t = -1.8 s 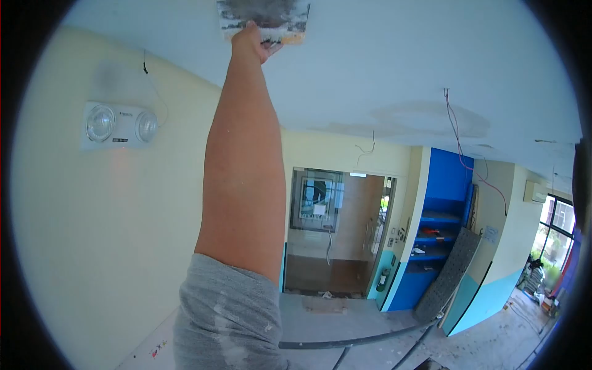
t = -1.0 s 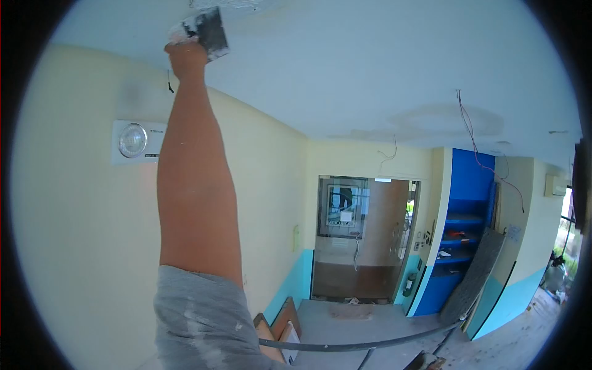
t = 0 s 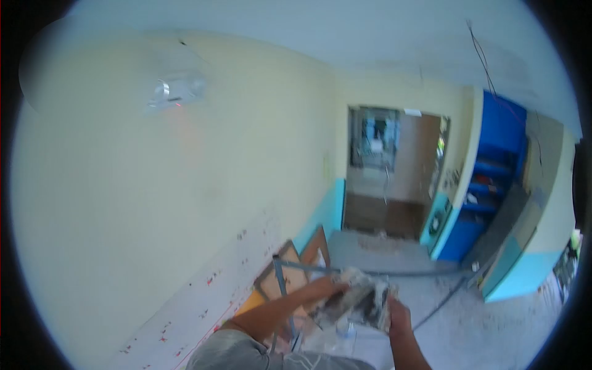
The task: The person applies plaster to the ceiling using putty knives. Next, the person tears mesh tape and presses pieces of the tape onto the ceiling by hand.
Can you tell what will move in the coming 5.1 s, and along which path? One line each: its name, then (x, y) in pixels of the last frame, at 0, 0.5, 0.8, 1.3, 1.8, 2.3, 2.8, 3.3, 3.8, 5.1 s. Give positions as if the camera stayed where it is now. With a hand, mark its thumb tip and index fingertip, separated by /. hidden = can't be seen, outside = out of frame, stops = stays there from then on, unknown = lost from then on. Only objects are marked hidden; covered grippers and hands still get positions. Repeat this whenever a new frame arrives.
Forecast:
wide putty knife with pale wooden grip: (340, 300) (356, 276) (364, 290) (342, 273) (325, 304) (348, 291) (340, 266) (369, 209) outside outside
dark-bladed putty knife: (375, 306) (403, 287) (409, 286) (379, 306) (396, 286) (392, 276) (408, 255) (373, 279) (417, 267) (503, 309)
left hand: (348, 286)/(341, 278) (352, 296)/(346, 284) (353, 311)/(361, 298) (336, 256)/(338, 257) (328, 292)/(320, 280) (355, 296)/(357, 285) (326, 279)/(339, 267) (354, 228)/(364, 211) outside outside
right hand: (391, 297)/(382, 294) (420, 284)/(415, 279) (424, 280)/(419, 274) (389, 295)/(377, 297) (410, 279)/(401, 275) (404, 271)/(400, 269) (420, 255)/(423, 250) (385, 284)/(393, 269) (425, 263)/(431, 256) (493, 319)/(509, 317)

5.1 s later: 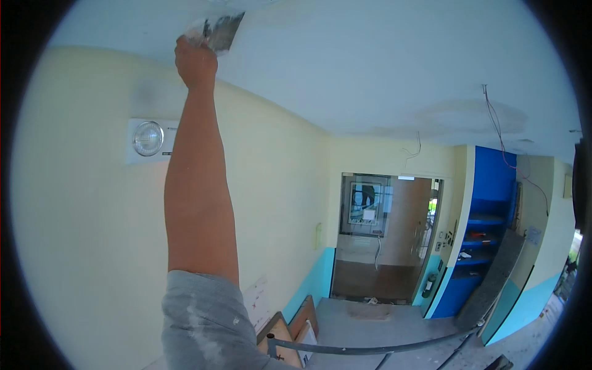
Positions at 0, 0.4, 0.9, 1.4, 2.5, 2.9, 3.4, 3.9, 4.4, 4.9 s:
wide putty knife with pale wooden grip: (216, 33) (150, 21) (324, 318) (315, 334) (232, 185) hidden hidden (269, 345) (288, 360) outside
dark-bladed putty knife: (500, 364) (470, 353) (379, 355) (408, 361) outside (372, 364) (366, 360) (367, 364) outside hidden
left hand: (204, 41)/(185, 40) (144, 32)/(123, 37) (343, 306)/(336, 303) (331, 348)/(316, 337) (217, 221)/(199, 189) unknown
right hand: outside/(507, 368) (459, 364)/(479, 346) (394, 346)/(385, 348) (424, 354)/(418, 350) outside/(388, 364) (379, 364)/(384, 355) (372, 357)/(378, 350) (372, 364)/(378, 356) outside unknown

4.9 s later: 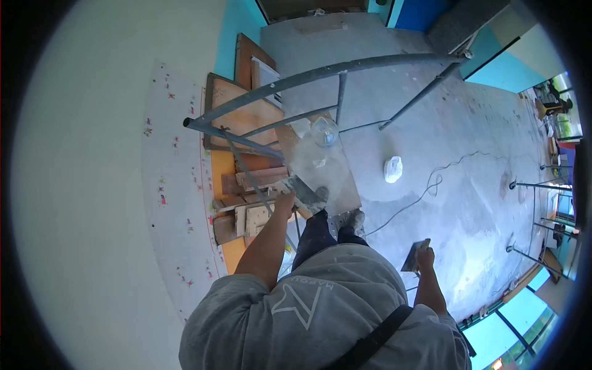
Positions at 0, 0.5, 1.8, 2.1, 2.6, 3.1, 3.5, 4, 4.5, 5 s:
wide putty knife with pale wooden grip: (302, 195) (323, 200) (330, 188) stops
dark-bladed putty knife: (415, 256) (421, 244) (370, 181) (351, 168) (405, 214) (421, 266) (422, 257) (419, 275) (408, 268) (413, 294)
left hand: (294, 191)/(293, 193) (322, 200)/(319, 200) (351, 190)/(357, 195) (348, 153)/(347, 159) (415, 207)/(410, 203) (434, 267)/(433, 259) (434, 259)/(440, 249) (428, 275)/(431, 268) (419, 264)/(419, 260) (426, 289)/(426, 286)
right hand: (418, 247)/(423, 251) (423, 237)/(428, 237) (384, 221)/(380, 222) (398, 275)/(394, 278) (337, 333)/(329, 332) (346, 357)/(342, 355) outside outside outside outside

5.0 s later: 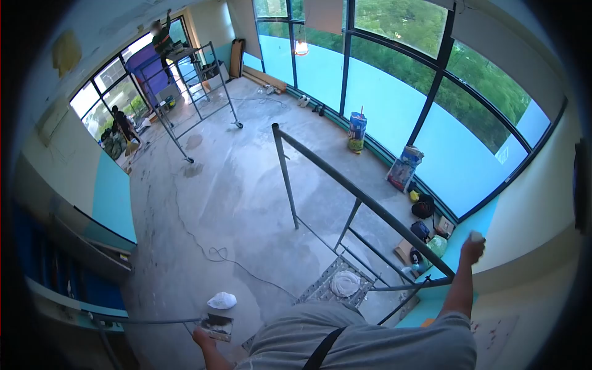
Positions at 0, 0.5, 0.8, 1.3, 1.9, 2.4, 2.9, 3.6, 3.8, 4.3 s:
dark-bladed putty knife: (216, 327) (200, 343) outside outside outside hidden hidden hidden hidden hidden
roll of white mesh tape: (475, 239) (225, 264) (171, 353) outside outside hidden hidden hidden hidden hidden
left hand: (197, 325)/(201, 322) (175, 330)/(179, 330) outside/(158, 360) outside outside unknown
right hand: (470, 236)/(479, 240) (229, 270)/(225, 247) (173, 354)/(154, 334) outside outside unknown

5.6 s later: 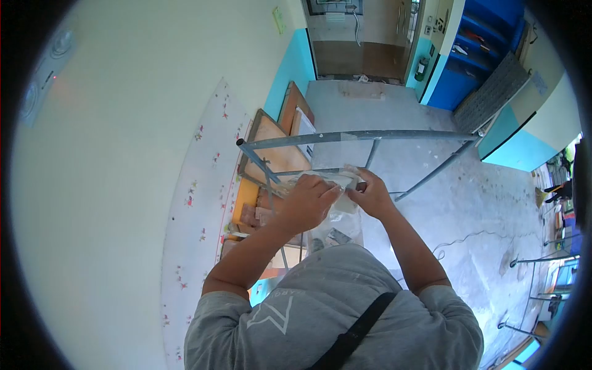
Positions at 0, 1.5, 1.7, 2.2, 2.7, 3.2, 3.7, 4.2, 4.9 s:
dark-bladed putty knife: (285, 184) (242, 141) (243, 142) (241, 141) stops
roll of white mesh tape: (340, 192) (351, 207) (351, 206) (335, 198) (279, 153) (231, 138) (227, 133) (220, 147) (220, 147)
torn strip of mesh tape: hidden hidden hidden hidden (315, 158) (363, 197) (347, 176) (72, 37) hidden
left hand: (330, 201)/(339, 189) (231, 147)/(234, 151) (232, 146)/(235, 151) (237, 154)/(233, 157) (289, 174)/(280, 161) (243, 148)/(237, 142) (246, 139)/(236, 130) (66, 59)/(68, 55) unknown
right hand: (348, 192)/(349, 170) (361, 207)/(372, 188) (363, 206)/(373, 188) (347, 197)/(357, 179) (313, 161)/(322, 148) (358, 199)/(363, 192) (344, 182)/(347, 168) unknown

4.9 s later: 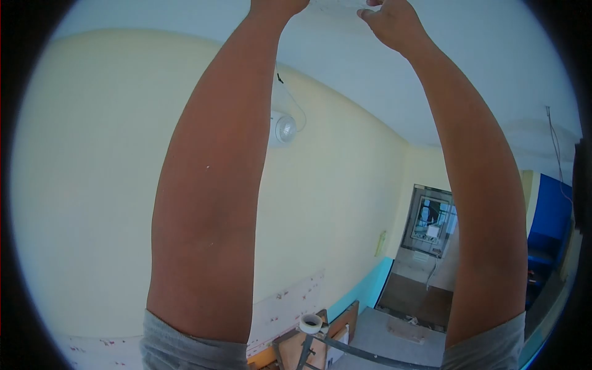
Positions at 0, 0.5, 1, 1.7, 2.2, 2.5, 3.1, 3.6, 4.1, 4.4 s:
roll of white mesh tape: (311, 323) (311, 323) (311, 323) (311, 323) (311, 323) (311, 323) (311, 323) (320, 314) (318, 319) (325, 314)
left hand: outside outside outside outside outside (308, 1)/outside unknown
right hand: (366, 13)/outside (364, 12)/outside (368, 13)/outside (377, 2)/outside outside outside unknown

